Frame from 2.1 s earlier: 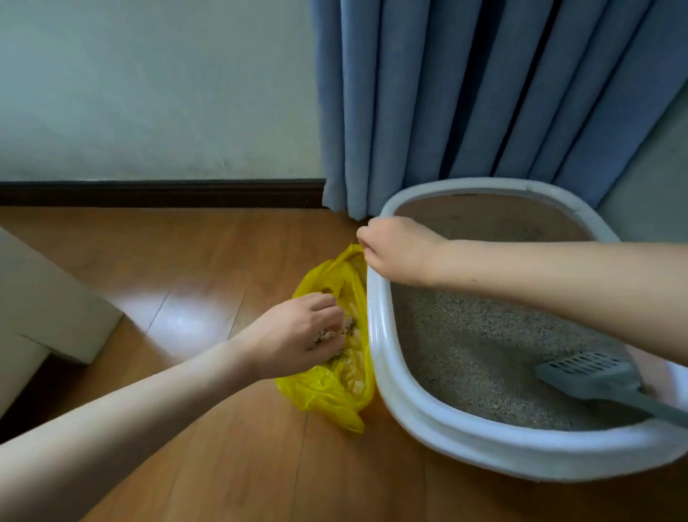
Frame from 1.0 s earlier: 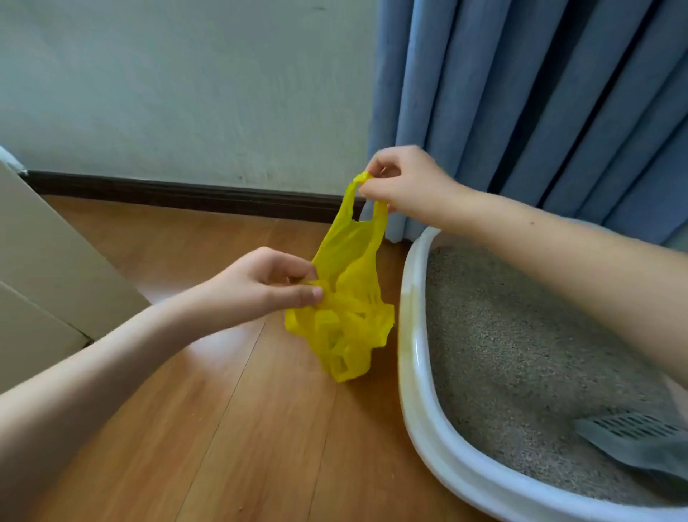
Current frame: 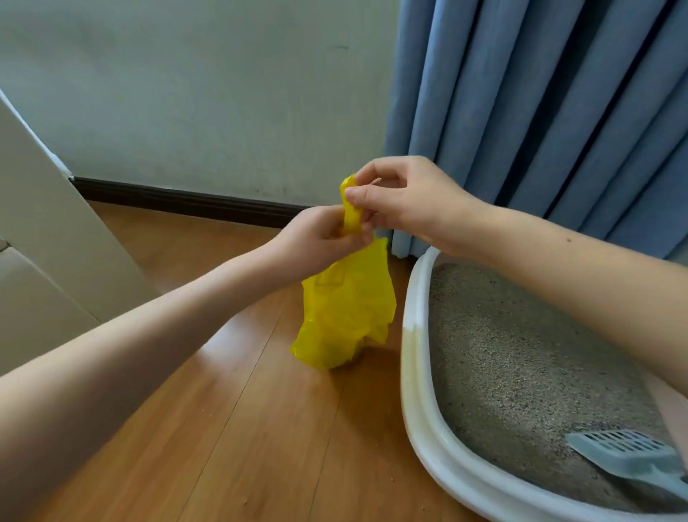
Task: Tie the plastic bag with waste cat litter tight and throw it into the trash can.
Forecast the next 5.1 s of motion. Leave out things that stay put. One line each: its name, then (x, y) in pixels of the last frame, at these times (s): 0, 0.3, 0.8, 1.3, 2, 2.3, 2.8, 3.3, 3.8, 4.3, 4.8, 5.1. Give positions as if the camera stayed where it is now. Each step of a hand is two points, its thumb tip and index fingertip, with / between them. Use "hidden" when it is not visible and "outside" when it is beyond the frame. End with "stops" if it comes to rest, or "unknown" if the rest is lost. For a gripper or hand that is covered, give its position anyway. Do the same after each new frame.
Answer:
yellow plastic bag of waste litter: (346, 303) (353, 312) (371, 323) (379, 332) (416, 145) hidden hidden hidden hidden hidden hidden hidden
left hand: (372, 235)/(367, 231) (373, 209)/(361, 220) (401, 190)/(422, 166) (348, 298)/(354, 298) outside/(379, 23) unknown
right hand: (345, 194)/(345, 192) (344, 250)/(338, 244) unknown

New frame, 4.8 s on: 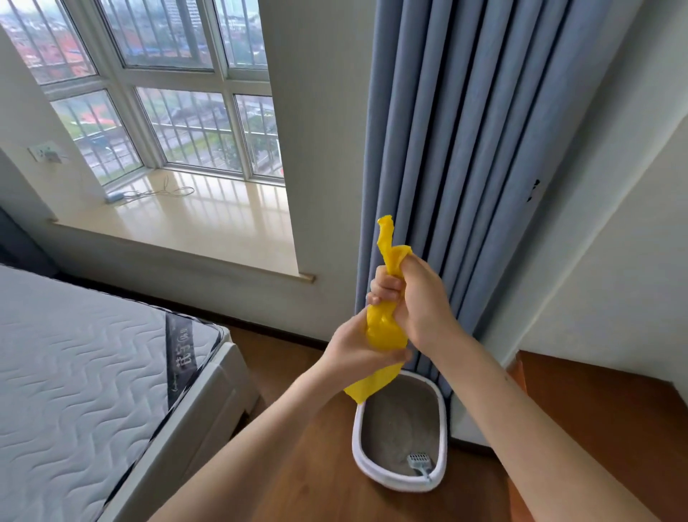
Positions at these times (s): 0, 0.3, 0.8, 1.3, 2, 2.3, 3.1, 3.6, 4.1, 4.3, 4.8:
yellow plastic bag of waste litter: (383, 339) (390, 356) (408, 357) (405, 383) (154, 416) outside outside hidden hidden hidden hidden
left hand: (413, 352)/(399, 322) (396, 339)/(389, 351) (408, 329)/(408, 340) (420, 347)/(419, 346) (62, 457)/(66, 424) outside unknown
right hand: (383, 257)/(402, 277) (405, 250)/(428, 270) (455, 229)/(442, 216) (403, 328)/(393, 319) (145, 369)/(139, 368) outside outside unknown

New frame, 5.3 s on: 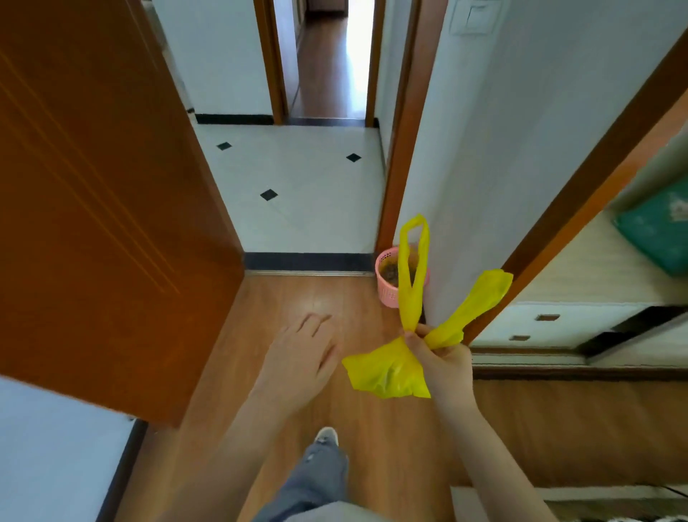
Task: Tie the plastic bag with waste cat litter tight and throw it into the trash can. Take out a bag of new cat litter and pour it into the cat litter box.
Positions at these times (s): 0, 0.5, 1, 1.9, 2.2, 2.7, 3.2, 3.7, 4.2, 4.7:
yellow plastic bag of waste litter: (392, 366) (412, 204) (422, 185) (404, 247) (402, 254) (399, 274) stops
left hand: (337, 343)/(337, 326) (369, 198)/(372, 198) (404, 188)/(411, 171) (403, 243)/(404, 244) (403, 246)/(401, 244) (395, 263)/(397, 263) (397, 267)/(401, 259) (396, 279)/(399, 275) (407, 238)/(409, 238) (451, 128)/(453, 126)
right hand: (410, 333)/(411, 335) (428, 189)/(429, 185) (434, 174)/(432, 175) (401, 244)/(403, 243) (408, 251)/(408, 250) (404, 270)/(406, 271) (402, 270)/(410, 262) (395, 283)/(398, 278) (415, 239)/(414, 239) (462, 129)/(461, 127)

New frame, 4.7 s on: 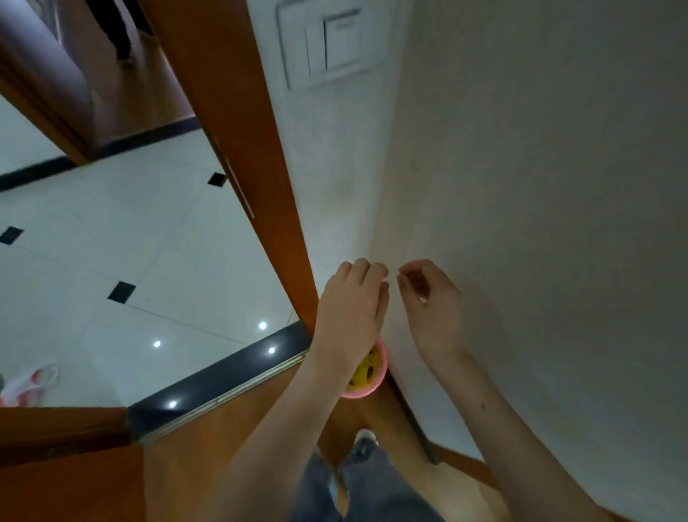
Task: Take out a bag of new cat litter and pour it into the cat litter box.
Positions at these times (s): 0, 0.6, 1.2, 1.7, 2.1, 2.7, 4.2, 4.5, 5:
cream cat litter bag with cartoon print: hidden hidden hidden hidden hidden outside (644, 333) (634, 327) (667, 347)
left hand: (381, 285)/(383, 276) (397, 387)/(409, 320) outside outside outside outside (629, 365)/(587, 357) (608, 362)/(586, 350) (666, 403)/(654, 397)
right hand: (403, 277)/(398, 273) (418, 382)/(453, 334) outside outside outside outside (656, 330)/(635, 311) (651, 322)/(629, 313) (630, 321)/(611, 319)

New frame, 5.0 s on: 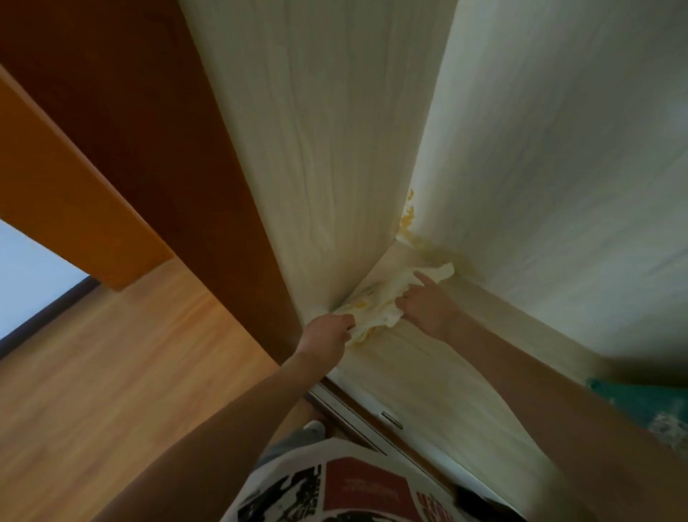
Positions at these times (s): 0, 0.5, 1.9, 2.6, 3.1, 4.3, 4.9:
cream cat litter bag with cartoon print: (378, 303) (386, 355) (378, 336) (379, 377) (338, 425) outside outside
left hand: (343, 325)/(347, 328) (341, 337)/(349, 340) (359, 364)/(373, 331) (355, 364)/(388, 344) (307, 415)/(318, 395) outside outside
right hand: (402, 310)/(401, 307) (414, 347)/(415, 343) (399, 376)/(391, 339) (416, 386)/(388, 348) (363, 400)/(352, 378) outside outside

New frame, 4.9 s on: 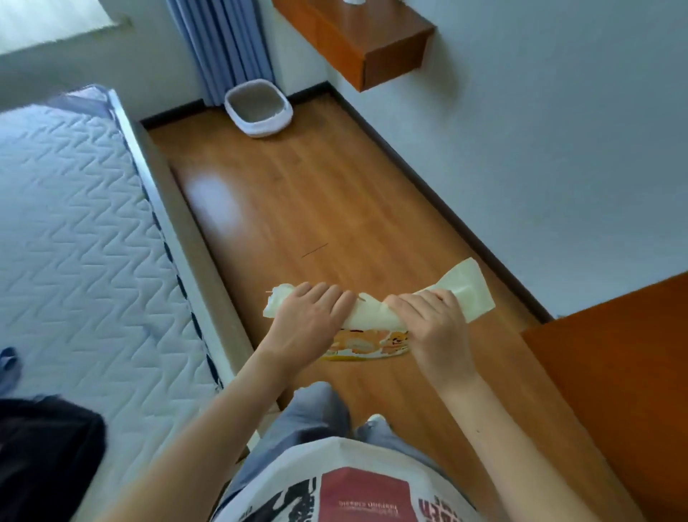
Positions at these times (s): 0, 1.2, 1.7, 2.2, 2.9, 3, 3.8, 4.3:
cream cat litter bag with cartoon print: (369, 328) (253, 97) (227, 22) outside outside (185, 0) (201, 105) (201, 108)
left hand: (333, 322)/(346, 300) (231, 103)/(233, 82) (207, 30)/(210, 18) (176, 11)/outside (174, 6)/outside (176, 16)/outside (189, 110)/(192, 100) (191, 103)/(190, 99)
right hand: (397, 313)/(392, 300) (262, 91)/(259, 73) (237, 18)/(232, 8) outside outside (194, 2)/outside (210, 95)/(206, 94) (198, 98)/(196, 99)

